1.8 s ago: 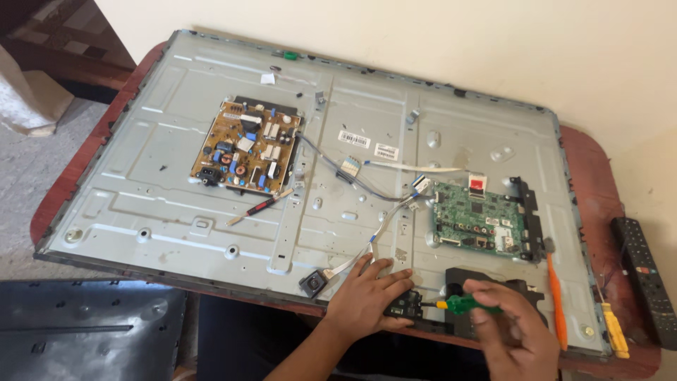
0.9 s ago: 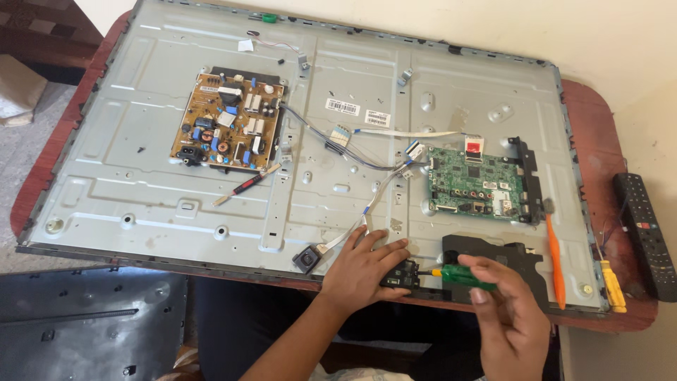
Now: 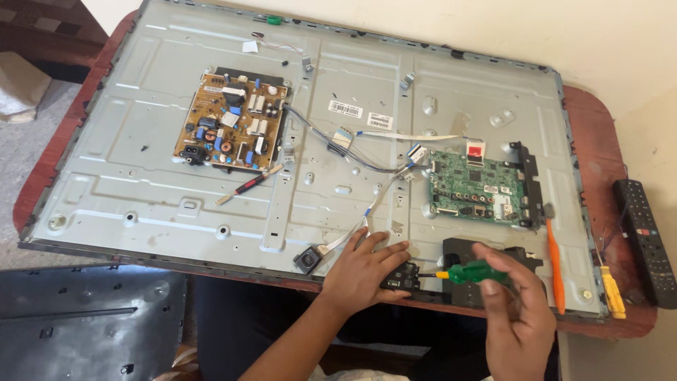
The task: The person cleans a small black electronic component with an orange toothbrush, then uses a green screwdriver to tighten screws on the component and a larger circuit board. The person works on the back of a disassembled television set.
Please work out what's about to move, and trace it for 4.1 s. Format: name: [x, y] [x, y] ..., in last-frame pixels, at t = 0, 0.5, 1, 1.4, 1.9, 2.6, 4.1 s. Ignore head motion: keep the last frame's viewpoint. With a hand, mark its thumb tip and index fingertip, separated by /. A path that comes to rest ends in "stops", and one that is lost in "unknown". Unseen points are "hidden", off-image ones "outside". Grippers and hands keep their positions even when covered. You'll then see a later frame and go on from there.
green screwdriver with yellow collar: [460, 274] [457, 277] [466, 291] [455, 278] [460, 276] [454, 275] [460, 275]
right hand: [485, 281]/[492, 261] [477, 287]/[484, 272] [479, 285]/[488, 276] [484, 288]/[489, 263] [484, 284]/[490, 252] [489, 282]/[498, 257] [478, 278]/[485, 251]

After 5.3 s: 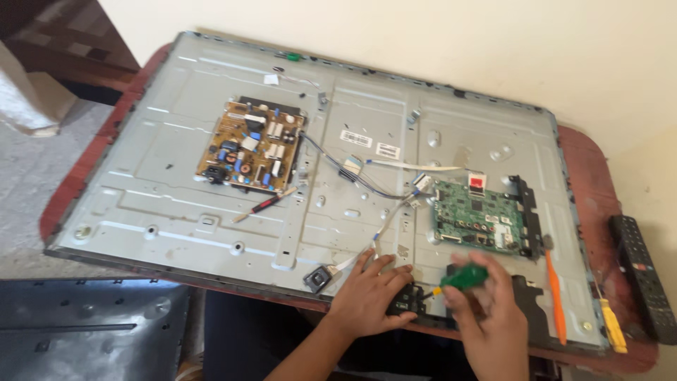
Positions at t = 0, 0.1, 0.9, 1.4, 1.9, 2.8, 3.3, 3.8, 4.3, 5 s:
green screwdriver with yellow collar: [453, 283] [466, 293] [612, 318] [614, 325] [592, 333] [579, 322] [579, 329] [582, 339] [580, 333] hidden
black square button with ribbon cable: [317, 278] [317, 278] [324, 271] hidden hidden [292, 291] [310, 284] [338, 213] [322, 218] [339, 228]
small red and black brush: [264, 204] [264, 204] [264, 204] [264, 204] [264, 204] [264, 204] [264, 204] [264, 204] [264, 204] [271, 217]
left hand: [413, 317]/[407, 277] [414, 317]/[407, 274] [338, 265]/[331, 258] [384, 221]/[368, 216] [354, 223]/[358, 207] [371, 271]/[352, 229] [384, 251]/[405, 242] [413, 262]/[415, 240] [345, 224]/[338, 193] [268, 227]/[258, 215]
right hand: [457, 290]/[475, 264] [486, 293]/[506, 271] [591, 313]/[587, 320] [582, 310]/[587, 308] [577, 326]/[593, 312] [571, 326]/[592, 307] [572, 330]/[592, 314] [577, 339]/[597, 320] [567, 332]/[589, 314] [552, 251]/[575, 240]

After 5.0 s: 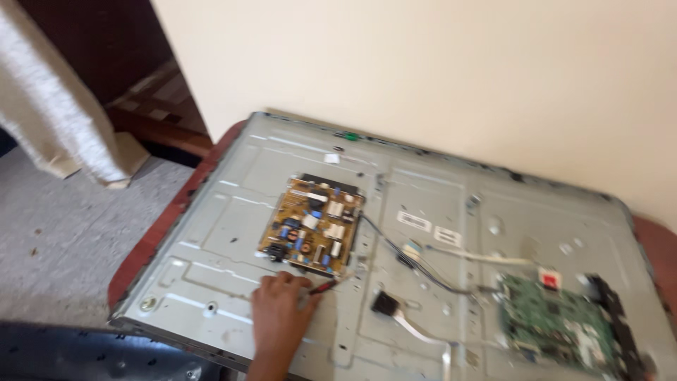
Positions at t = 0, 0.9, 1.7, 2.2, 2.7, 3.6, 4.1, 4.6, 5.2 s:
green screwdriver with yellow collar: hidden [547, 279] [341, 231] [336, 235] [339, 231] [316, 241] [329, 236] [316, 233] [332, 237]
small red and black brush: [320, 288] [342, 310] [351, 312] stops
left hand: [316, 298]/[307, 284] [338, 319]/[329, 300] [314, 269]/[315, 248] [315, 271]/[316, 251] [308, 267]/[319, 256] [313, 272]/[319, 256] [314, 265]/[317, 253] [321, 241]/[321, 220] [341, 249]/[329, 234]
right hand: [630, 353]/[656, 341] [532, 261]/[550, 252] [333, 236]/[341, 217] [325, 241]/[338, 223] [332, 235]/[353, 193] [326, 232]/[315, 212] [328, 224]/[337, 211] [319, 236]/[300, 212] [325, 245]/[326, 222]

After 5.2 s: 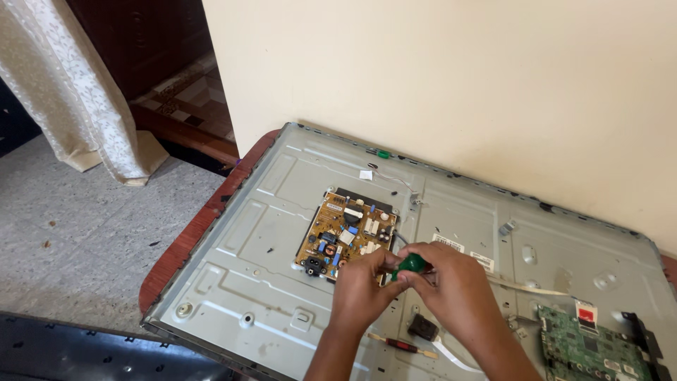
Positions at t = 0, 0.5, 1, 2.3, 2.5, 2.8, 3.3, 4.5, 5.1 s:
green screwdriver with yellow collar: [404, 269] [402, 279] [402, 271] [407, 263] [407, 264] [394, 257] [407, 263] [399, 266] [480, 266]
left hand: [410, 281]/[397, 265] [408, 286]/[392, 269] [409, 282]/[394, 264] [408, 276]/[402, 252] [410, 278]/[403, 252] [405, 271]/[391, 256] [410, 273]/[405, 253] [402, 282]/[391, 260] [379, 298]/[368, 281]
right hand: [401, 277]/[402, 253] [403, 291]/[394, 272] [405, 271]/[395, 247] [406, 268]/[405, 234] [405, 264]/[406, 235] [404, 263]/[409, 233] [410, 264]/[404, 242] [392, 272]/[396, 245] [509, 261]/[514, 237]

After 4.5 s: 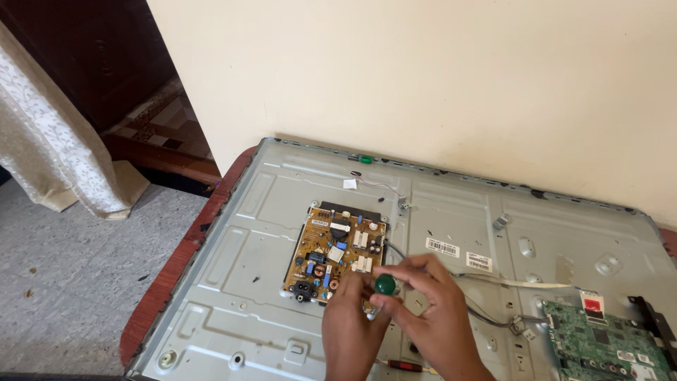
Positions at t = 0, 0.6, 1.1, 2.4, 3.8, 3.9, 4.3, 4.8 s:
green screwdriver with yellow collar: [384, 286] [468, 279] [498, 291] [426, 268] [312, 267] [312, 267] [308, 272] [308, 273]
left hand: [391, 301]/[376, 279] [370, 318]/[357, 300] [328, 315]/[323, 313] [297, 303]/[274, 279] [295, 302]/[289, 273] [295, 301]/[289, 274] [298, 299]/[301, 275] [304, 292]/[305, 272]
right hand: [376, 296]/[377, 265] [498, 272]/[501, 244] [541, 276]/[548, 249] [451, 259]/[451, 238] [310, 254]/[310, 235] [310, 254]/[309, 235] [306, 261]/[306, 247] [304, 265]/[301, 244]

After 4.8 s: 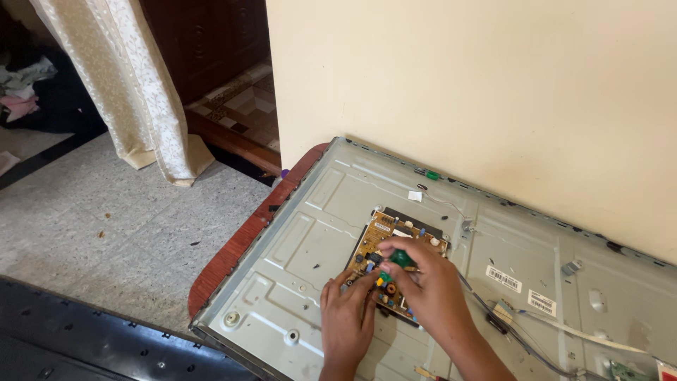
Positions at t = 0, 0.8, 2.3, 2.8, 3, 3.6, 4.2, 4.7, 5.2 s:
green screwdriver with yellow collar: [388, 273] [393, 275] [397, 275] [397, 276] [395, 276] [393, 272] [396, 267] [401, 261] [399, 259]
left hand: [373, 292]/[375, 272] [383, 290]/[380, 282] [387, 289]/[386, 278] [387, 288]/[384, 281] [387, 289]/[383, 281] [378, 289]/[381, 271] stops
right hand: [386, 265]/[384, 245] [385, 258]/[382, 242] [398, 267]/[397, 235] [395, 268]/[393, 235] [393, 269]/[391, 236] [393, 269]/[385, 236] [397, 258]/[389, 239] stops

